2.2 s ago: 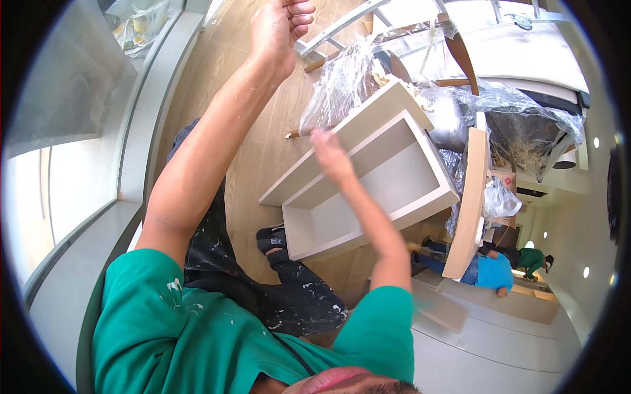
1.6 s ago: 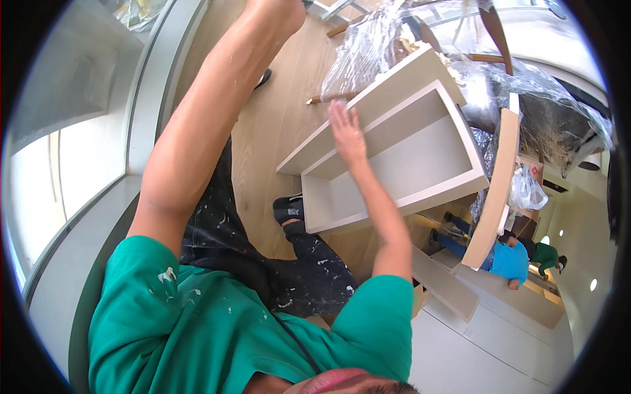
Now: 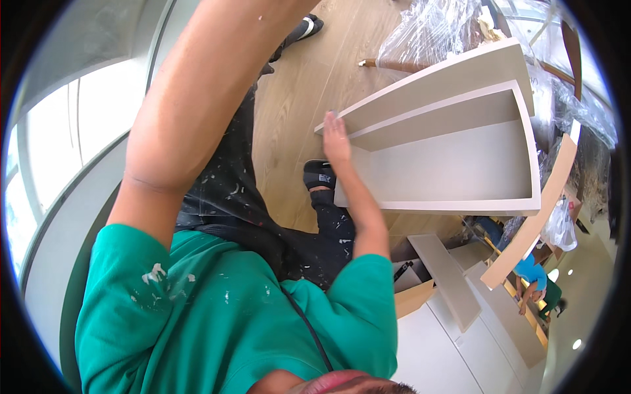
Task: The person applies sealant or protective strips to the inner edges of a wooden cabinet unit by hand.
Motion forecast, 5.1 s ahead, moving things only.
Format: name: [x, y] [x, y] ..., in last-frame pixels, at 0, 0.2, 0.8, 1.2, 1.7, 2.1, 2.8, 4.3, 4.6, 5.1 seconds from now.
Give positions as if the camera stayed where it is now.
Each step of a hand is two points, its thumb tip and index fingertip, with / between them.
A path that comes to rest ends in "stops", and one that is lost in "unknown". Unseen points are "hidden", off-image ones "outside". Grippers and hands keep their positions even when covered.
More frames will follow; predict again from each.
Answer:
small gray metal scraper blade: hidden hidden hidden [442, 304] [360, 301] [356, 302] [357, 303] [353, 304] [353, 305] [373, 291]
right hand: [328, 135]/[328, 116] [317, 141]/[315, 125] unknown

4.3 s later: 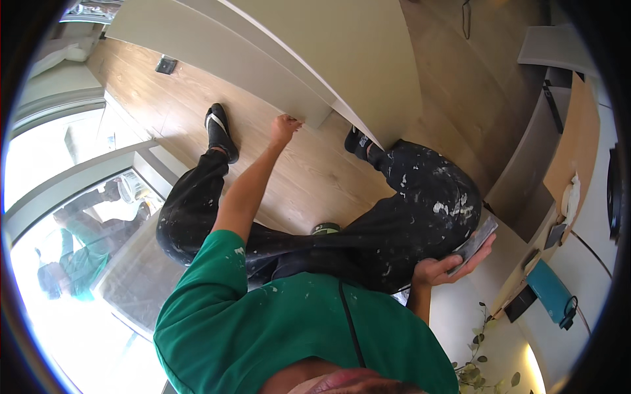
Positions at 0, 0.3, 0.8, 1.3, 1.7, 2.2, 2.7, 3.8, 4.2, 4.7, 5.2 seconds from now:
small gray metal scraper blade: [473, 245] [475, 247] [444, 227] [301, 162] [301, 128] [292, 135] [317, 143] [317, 130] hidden hidden hidden
left hand: [302, 120]/[299, 120] [316, 131]/[312, 132] [310, 128]/[301, 128] [270, 146]/[275, 137] [282, 155]/[289, 143] [264, 136]/[263, 121] [166, 132]/[155, 107] [153, 151]/[139, 125] [152, 150]/[136, 123] [145, 151]/[128, 121] [146, 147]/[125, 116]
right hand: [463, 257]/[491, 242] [462, 260]/[492, 246] [452, 254]/[466, 215] [326, 168]/[319, 136] [309, 139]/[312, 122] [293, 138]/[278, 111] [312, 144]/[319, 136] [307, 135]/[321, 128] [305, 135]/[321, 127] [305, 134]/[320, 122] [307, 137]/[324, 128]

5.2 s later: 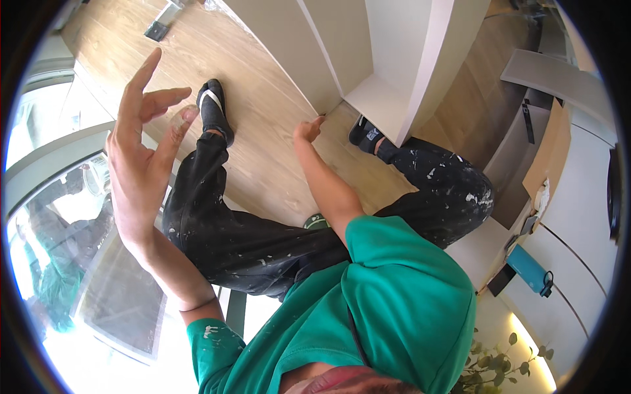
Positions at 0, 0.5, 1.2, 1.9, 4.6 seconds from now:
left hand: [187, 108]/[165, 53] [187, 110]/[166, 53] [195, 109]/[181, 59] [191, 113]/[181, 69] unknown
right hand: [309, 126]/[326, 118] [311, 127]/[327, 118] [325, 121]/[323, 126] stops

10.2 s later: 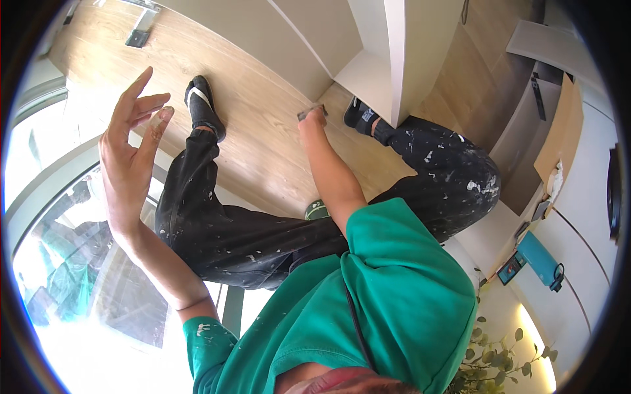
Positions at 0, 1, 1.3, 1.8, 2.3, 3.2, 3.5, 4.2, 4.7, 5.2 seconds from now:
small gray metal scraper blade: [310, 112] [294, 113] [299, 111] [341, 154] [468, 174] [483, 176] stops
left hand: [165, 111]/[153, 72] [163, 110]/[152, 73] [184, 97]/[175, 58] [277, 94]/[276, 97] [313, 108]/[308, 109] [307, 105]/[304, 106] [296, 114]/[294, 115] [306, 104]/[303, 106] stops
right hand: [319, 103]/[314, 110] [290, 116]/[300, 114] [294, 110]/[305, 106] [356, 161]/[363, 152] [467, 168]/[461, 152] [483, 175]/[478, 165] [482, 176]/[479, 164] [484, 174]/[478, 163] [484, 175]/[480, 163] [487, 177]/[484, 168]

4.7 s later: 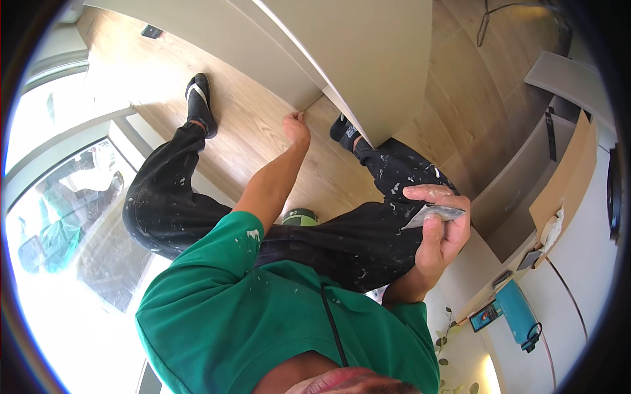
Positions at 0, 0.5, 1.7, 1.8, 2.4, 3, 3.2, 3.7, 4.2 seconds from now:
small gray metal scraper blade: [434, 215] [437, 219] [416, 203] [389, 186] [328, 130] [307, 112] [311, 113] [309, 110] [308, 107]
left hand: [302, 113]/[299, 115] [299, 114]/[297, 114] [227, 87]/[234, 90] [188, 77]/[195, 79] [54, 139]/[58, 119] [47, 185]/[45, 172] [45, 187]/[43, 175] stops
right hand: [429, 216]/[432, 200] [432, 218]/[437, 206] [419, 197]/[417, 181] [395, 186]/[392, 166] [312, 118]/[311, 122] [297, 114]/[311, 111] [299, 119]/[316, 114] [297, 115]/[313, 107] [295, 115]/[310, 104]

